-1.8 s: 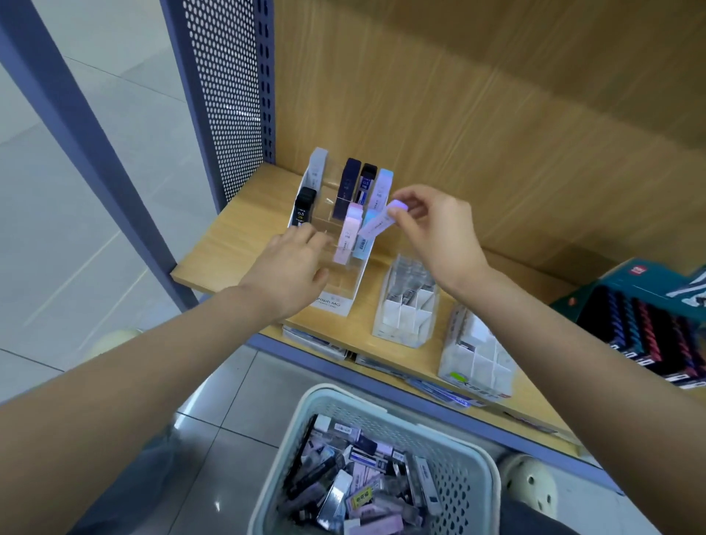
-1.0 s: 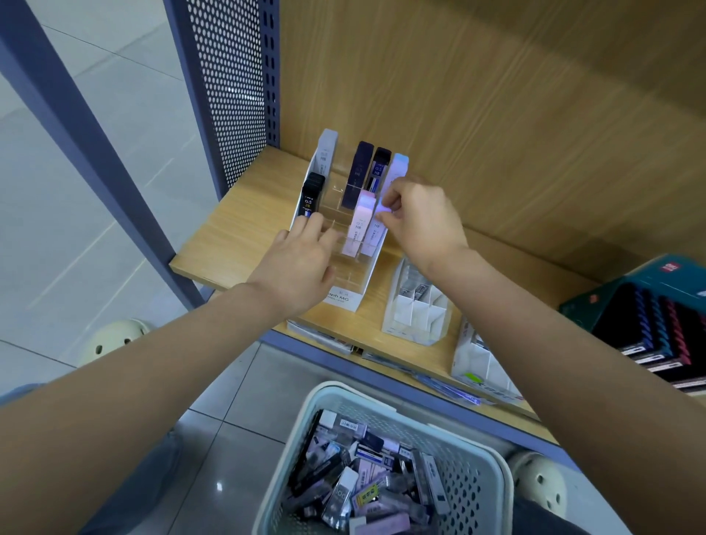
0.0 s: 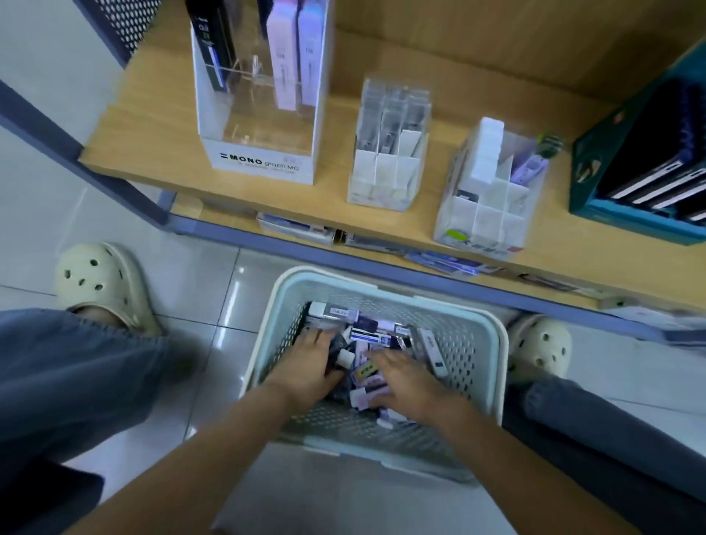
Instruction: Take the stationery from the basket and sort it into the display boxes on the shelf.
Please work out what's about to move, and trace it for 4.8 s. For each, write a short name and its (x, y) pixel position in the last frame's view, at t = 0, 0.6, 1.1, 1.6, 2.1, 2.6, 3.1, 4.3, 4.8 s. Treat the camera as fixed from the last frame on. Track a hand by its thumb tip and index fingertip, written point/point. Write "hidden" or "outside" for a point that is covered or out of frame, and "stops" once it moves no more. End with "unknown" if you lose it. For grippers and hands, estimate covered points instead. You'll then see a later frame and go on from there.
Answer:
pink-lilac lead case: (373, 397) (394, 360) (387, 337) (344, 346) (323, 367) (310, 359) (297, 359) hidden hidden
purple lead case with yellow-green cap: (367, 371) hidden hidden (361, 348) (347, 363) (331, 354) (317, 346) (238, 153) outside
black lead case with blue and white stripes: hidden hidden hidden (306, 342) (285, 412) hidden hidden hidden (189, 210)
slim clear grey lead case: hidden hidden hidden hidden hidden hidden (362, 350) (445, 283) (428, 109)
left hand: (344, 365)/(339, 320) (335, 354)/(331, 354) (343, 323)/(347, 314) (330, 332)/(323, 348) (332, 345)/(324, 362) (322, 356)/(314, 363) (305, 351)/(313, 344) (206, 182)/(241, 138) (220, 11)/outside
right hand: (364, 395)/(360, 345) (382, 362)/(383, 347) (373, 336)/(380, 336) (355, 327)/(356, 327) (342, 343)/(346, 334) (361, 356)/(357, 337) (359, 351)/(363, 347) (443, 281)/(448, 271) (463, 69)/(450, 68)

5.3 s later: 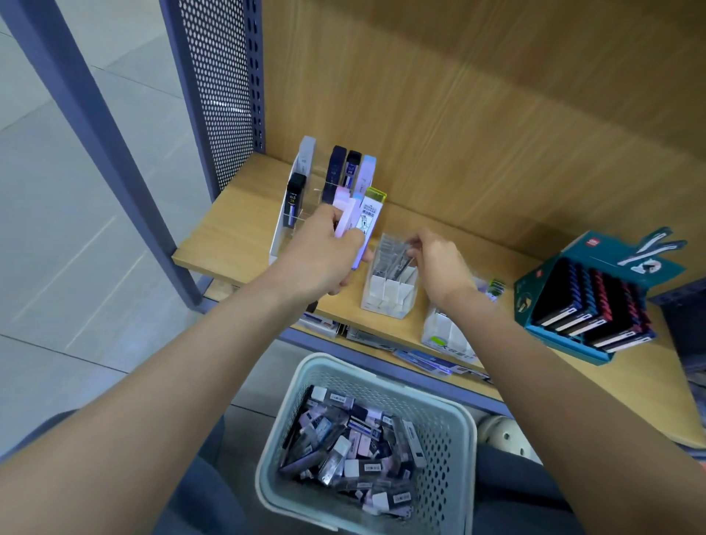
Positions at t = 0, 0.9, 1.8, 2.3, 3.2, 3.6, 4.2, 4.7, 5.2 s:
pink-lilac lead case: (346, 218) (360, 237) (423, 299) (436, 304) (457, 310) (451, 340) (394, 247) (352, 219) (352, 221)
purple lead case with yellow-green cap: (367, 224) (383, 244) (502, 298) (487, 300) (490, 295) stops
black lead case with blue and white stripes: (312, 306) (310, 311) (399, 291) (409, 298) (416, 296) (408, 296) (312, 241) (266, 226) (283, 240)
left hand: (352, 229)/(362, 215) (369, 249)/(383, 238) (434, 287)/(437, 292) (447, 296)/(447, 300) (462, 319)/(453, 303) (452, 309)/(457, 304) (321, 233)/(331, 242) (264, 235)/(258, 227) (272, 238)/(286, 230)
right hand: (425, 254)/(410, 242) (433, 208)/(412, 228) (519, 285)/(524, 283) (502, 296)/(496, 291) (481, 302)/(476, 316) (443, 350)/(450, 325) (405, 229)/(408, 227) (355, 207)/(353, 200) (356, 209)/(358, 193)

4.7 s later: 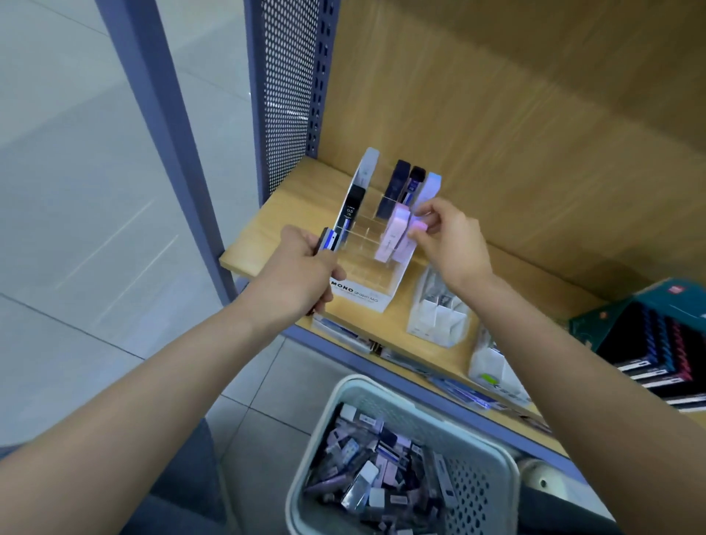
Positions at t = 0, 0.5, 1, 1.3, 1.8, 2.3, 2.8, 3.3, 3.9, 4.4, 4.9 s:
black lead case with blue and white stripes: (328, 243) (342, 259) (362, 195) (404, 167) (412, 187) stops
dark lead case with white cap: hidden hidden hidden hidden hidden hidden hidden hidden (391, 501) (386, 500) (405, 478)
dark lead case with white cap: hidden hidden hidden hidden hidden hidden hidden hidden (371, 485) (366, 481) (369, 456)
left hand: (326, 254)/(322, 245) (335, 258)/(350, 251) (366, 187)/(367, 170) (399, 149)/(413, 143) (414, 172)/(424, 166) (424, 167)/(430, 165) (412, 175)/(415, 170) (394, 198)/(413, 177) (385, 447)/(394, 432) (377, 491)/(367, 471) (370, 464)/(365, 458)
right hand: (415, 228)/(414, 219) (415, 229)/(419, 212) (419, 224)/(418, 214) (422, 228)/(419, 214) (418, 234)/(417, 226) (420, 231)/(416, 222) (424, 230)/(416, 224) (436, 265)/(438, 238) (406, 484)/(400, 453) (391, 504)/(389, 472) (414, 503)/(397, 474)

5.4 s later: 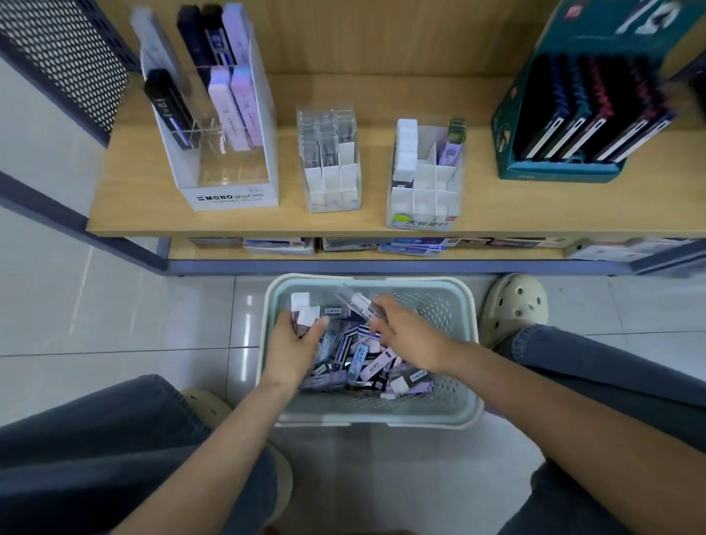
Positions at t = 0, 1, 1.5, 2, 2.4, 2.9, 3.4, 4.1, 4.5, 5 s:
dark lead case with white cap: (367, 309) (415, 179) (437, 118) (428, 140) stops
slim clear lead case with label: (351, 299) (306, 211) (339, 181) (356, 168) (368, 175) (365, 193) (361, 114) (330, 145) (337, 137) (345, 127)
dark lead case with white cap: (307, 321) (217, 188) (260, 152) (285, 141) (302, 148) (299, 160) (221, 162) (209, 168) (222, 194) (282, 206)
dark lead case with white cap: (299, 306) (218, 148) (259, 121) (281, 113) (298, 118) (291, 126) (212, 133) (198, 143) (199, 148) (245, 156)
left hand: (325, 314)/(312, 315) (271, 173)/(273, 187) (305, 141)/(308, 157) (329, 134)/(327, 141) (343, 140)/(341, 148) (345, 155)/(336, 157) (255, 149)/(254, 167) (239, 157)/(237, 169) (208, 167)/(228, 176) (242, 154)/(269, 169)
right hand: (368, 317)/(367, 316) (410, 173)/(412, 187) (439, 103)/(436, 102) (430, 121)/(427, 115) (438, 113)/(432, 99) (348, 179)/(349, 163) (361, 102)/(368, 72) (329, 142)/(330, 139) (275, 104)/(282, 121) (280, 167)/(281, 175)

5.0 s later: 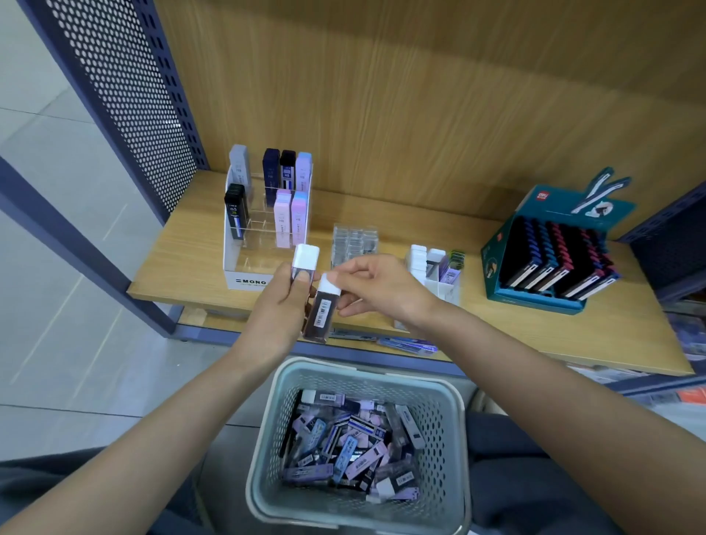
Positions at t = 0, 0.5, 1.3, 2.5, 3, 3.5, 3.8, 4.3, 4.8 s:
dark lead case with white cap: (323, 307) (454, 254) (435, 263) stops
dark lead case with white cap: (303, 266) (339, 270) (374, 285) (466, 278) (439, 260) (434, 265) stops
left hand: (302, 265)/(318, 277) (338, 273)/(341, 276) (376, 291)/(380, 282) (411, 270)/(415, 261) (415, 275)/(419, 264) (415, 274)/(421, 262) (408, 273)/(417, 258) (314, 419)/(323, 399) (334, 466)/(332, 444)
right hand: (328, 277)/(326, 282) (468, 237)/(470, 237) (436, 248)/(437, 244) (471, 270)/(472, 267) (443, 248)/(440, 242) (442, 250)/(435, 248) (451, 261)/(434, 246) (418, 386)/(399, 360) (366, 464)/(356, 433)

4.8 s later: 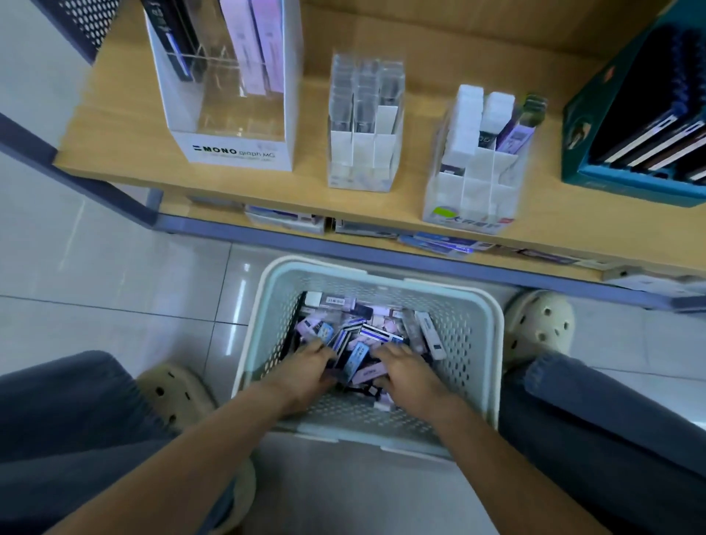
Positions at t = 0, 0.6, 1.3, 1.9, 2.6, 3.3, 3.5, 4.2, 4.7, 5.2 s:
pale pink labelled lead case: (370, 373) (383, 356) (300, 346) (259, 329) (253, 351) (250, 351) (246, 371) hidden outside outside
purple lead case: (322, 381) (331, 384) (282, 313) (254, 290) (250, 312) hidden hidden hidden hidden hidden
light blue lead case: (354, 362) (354, 362) (354, 362) (354, 362) (345, 366) (312, 354) (291, 370) hidden outside outside
black lead case with blue and white stripes: hidden hidden (375, 346) (367, 345) (361, 345) (331, 327) (315, 328) (353, 307) (255, 51) outside
left hand: (339, 372)/(339, 350) (337, 380)/(333, 368) (301, 313)/(306, 325) (270, 288)/(280, 301) (266, 313)/(274, 329) (301, 339)/(285, 337) (313, 354)/(299, 358) (86, 228)/(72, 241) outside outside
right hand: (376, 371)/(367, 340) (396, 354)/(388, 343) (315, 348)/(309, 348) (381, 350)/(373, 331) (340, 348)/(363, 341) (319, 321)/(320, 333) (297, 322)/(295, 326) (334, 325)/(352, 334) outside/(233, 11) outside

